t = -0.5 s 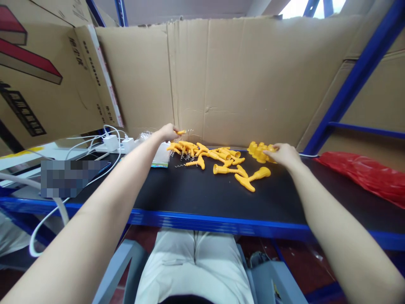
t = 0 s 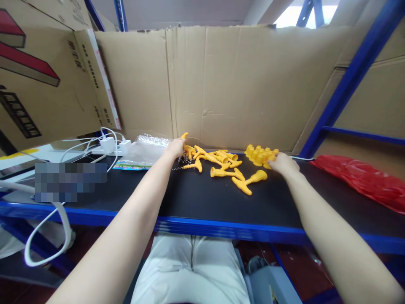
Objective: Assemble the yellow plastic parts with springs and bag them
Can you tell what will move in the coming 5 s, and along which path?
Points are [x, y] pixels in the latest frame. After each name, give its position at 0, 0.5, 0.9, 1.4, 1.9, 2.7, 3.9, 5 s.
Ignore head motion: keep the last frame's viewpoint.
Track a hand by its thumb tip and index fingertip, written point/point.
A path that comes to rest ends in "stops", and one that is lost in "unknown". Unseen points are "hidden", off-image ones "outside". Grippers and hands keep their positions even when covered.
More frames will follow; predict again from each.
yellow T-handle corkscrew: [183, 139] [186, 141] [188, 144] [191, 146] hidden hidden hidden hidden
yellow flared plastic sleeve: [271, 160] [266, 157] [264, 157] [263, 157] [263, 156] hidden hidden hidden
yellow T-handle corkscrew: [196, 165] [196, 165] [196, 165] [196, 165] [196, 165] [194, 146] hidden hidden
yellow T-handle corkscrew: [242, 185] [242, 185] [242, 185] [242, 185] [242, 185] [242, 185] [242, 185] [200, 147]
yellow flared plastic sleeve: [258, 177] [258, 177] [258, 177] [258, 177] [258, 177] [258, 177] [253, 177] [217, 143]
left hand: [182, 150]/[187, 142] [186, 152]/[191, 145] [188, 151]/[191, 147] [191, 153]/[192, 151] [195, 156]/[195, 155] [193, 150]/[192, 147] [198, 152]/[196, 150] [204, 150]/[205, 144]
right hand: [269, 163]/[273, 158] [262, 158]/[265, 155] [261, 158]/[261, 158] [260, 158]/[260, 158] [260, 156]/[259, 156] [259, 154]/[259, 155] [247, 171]/[255, 176] [224, 138]/[226, 141]

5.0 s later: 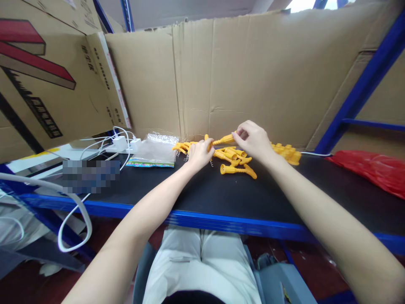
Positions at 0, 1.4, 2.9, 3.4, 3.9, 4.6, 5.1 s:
yellow T-handle corkscrew: [208, 144] [210, 151] [205, 151] [205, 150] [204, 150] [195, 131] [196, 140]
yellow flared plastic sleeve: [227, 139] [226, 151] [260, 138] hidden hidden [280, 150] hidden
left hand: [212, 147]/[213, 141] [213, 155]/[214, 151] [211, 153]/[209, 154] [209, 152]/[208, 151] [208, 153]/[207, 152] [195, 138]/[199, 137] [196, 148]/[199, 143]
right hand: [234, 134]/[235, 137] [228, 155]/[226, 151] [255, 142]/[259, 138] unknown

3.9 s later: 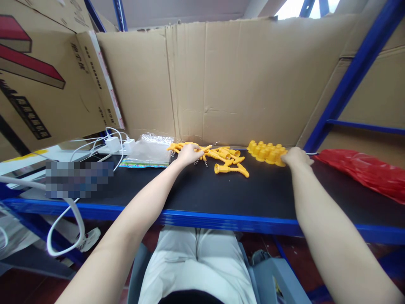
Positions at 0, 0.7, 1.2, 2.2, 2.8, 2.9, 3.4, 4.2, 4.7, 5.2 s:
yellow T-handle corkscrew: [199, 150] [190, 132] [190, 140] hidden hidden hidden hidden hidden hidden hidden
yellow T-handle corkscrew: [242, 170] [242, 170] [242, 170] hidden [241, 172] [239, 171] [230, 137] [210, 145] [208, 147] [208, 147]
yellow flared plastic sleeve: [221, 169] [221, 169] [221, 169] [221, 168] [222, 169] [225, 168] [223, 150] stops
left hand: [202, 153]/[201, 152] [189, 138]/[193, 137] [191, 148]/[193, 143] [204, 144]/[205, 143] [226, 173]/[227, 167] [223, 172]/[226, 167] [225, 153]/[225, 146] [212, 153]/[216, 144] [209, 152]/[212, 142] [208, 152]/[212, 143]

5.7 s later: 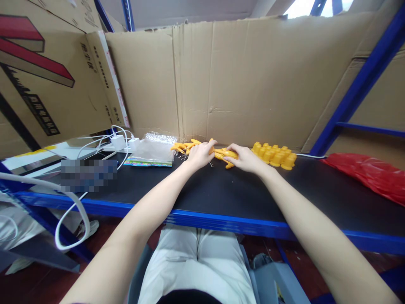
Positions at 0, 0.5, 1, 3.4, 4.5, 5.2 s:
yellow T-handle corkscrew: [211, 148] [212, 148] [210, 150] [195, 133] [193, 142] hidden
left hand: [212, 152]/[216, 143] [213, 152]/[216, 143] [211, 153]/[214, 144] [196, 142]/[199, 139] [193, 144]/[194, 140] [222, 157]/[220, 151]

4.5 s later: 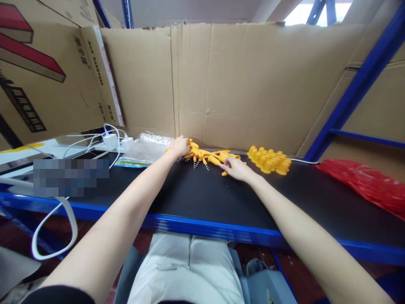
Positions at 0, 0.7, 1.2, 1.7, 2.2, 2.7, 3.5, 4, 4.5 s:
yellow T-handle corkscrew: hidden [220, 161] [210, 158] [207, 155] [206, 155] [207, 156] [205, 161] stops
yellow flared plastic sleeve: hidden [232, 143] [228, 147] [225, 158] [222, 159] [222, 156] [219, 158] stops
left hand: [188, 146]/[190, 142] [217, 160]/[216, 154] [218, 160]/[212, 159] [209, 159]/[210, 156] [207, 159]/[208, 154] [210, 160]/[209, 155] [212, 165]/[209, 164] [209, 164]/[206, 160] [208, 163]/[206, 158]
right hand: [221, 166]/[225, 168] [220, 156]/[224, 156] [227, 142]/[227, 147] [219, 160]/[221, 158] [219, 163]/[219, 160] [225, 158]/[223, 156] [222, 159]/[220, 157] stops

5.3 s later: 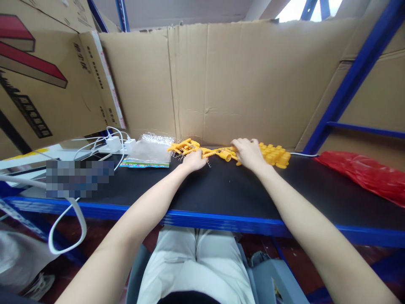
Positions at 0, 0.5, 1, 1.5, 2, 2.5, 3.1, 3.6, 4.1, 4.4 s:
yellow T-handle corkscrew: [202, 155] [200, 146] [190, 140] [192, 140] [191, 141] [191, 143] hidden hidden hidden hidden
yellow flared plastic sleeve: [240, 153] [279, 162] hidden hidden hidden hidden hidden hidden hidden hidden
yellow corkscrew with sleeve: [228, 156] [228, 156] [228, 156] [227, 155] [227, 154] [226, 142] [214, 148] [216, 153] stops
left hand: [208, 157]/[203, 156] [204, 148]/[199, 153] [195, 147]/[197, 145] [201, 153]/[198, 143] [201, 155]/[196, 145] [202, 151]/[197, 144] [202, 150]/[204, 145] [208, 155]/[208, 150] stops
right hand: [237, 150]/[233, 147] [272, 159]/[280, 155] unknown

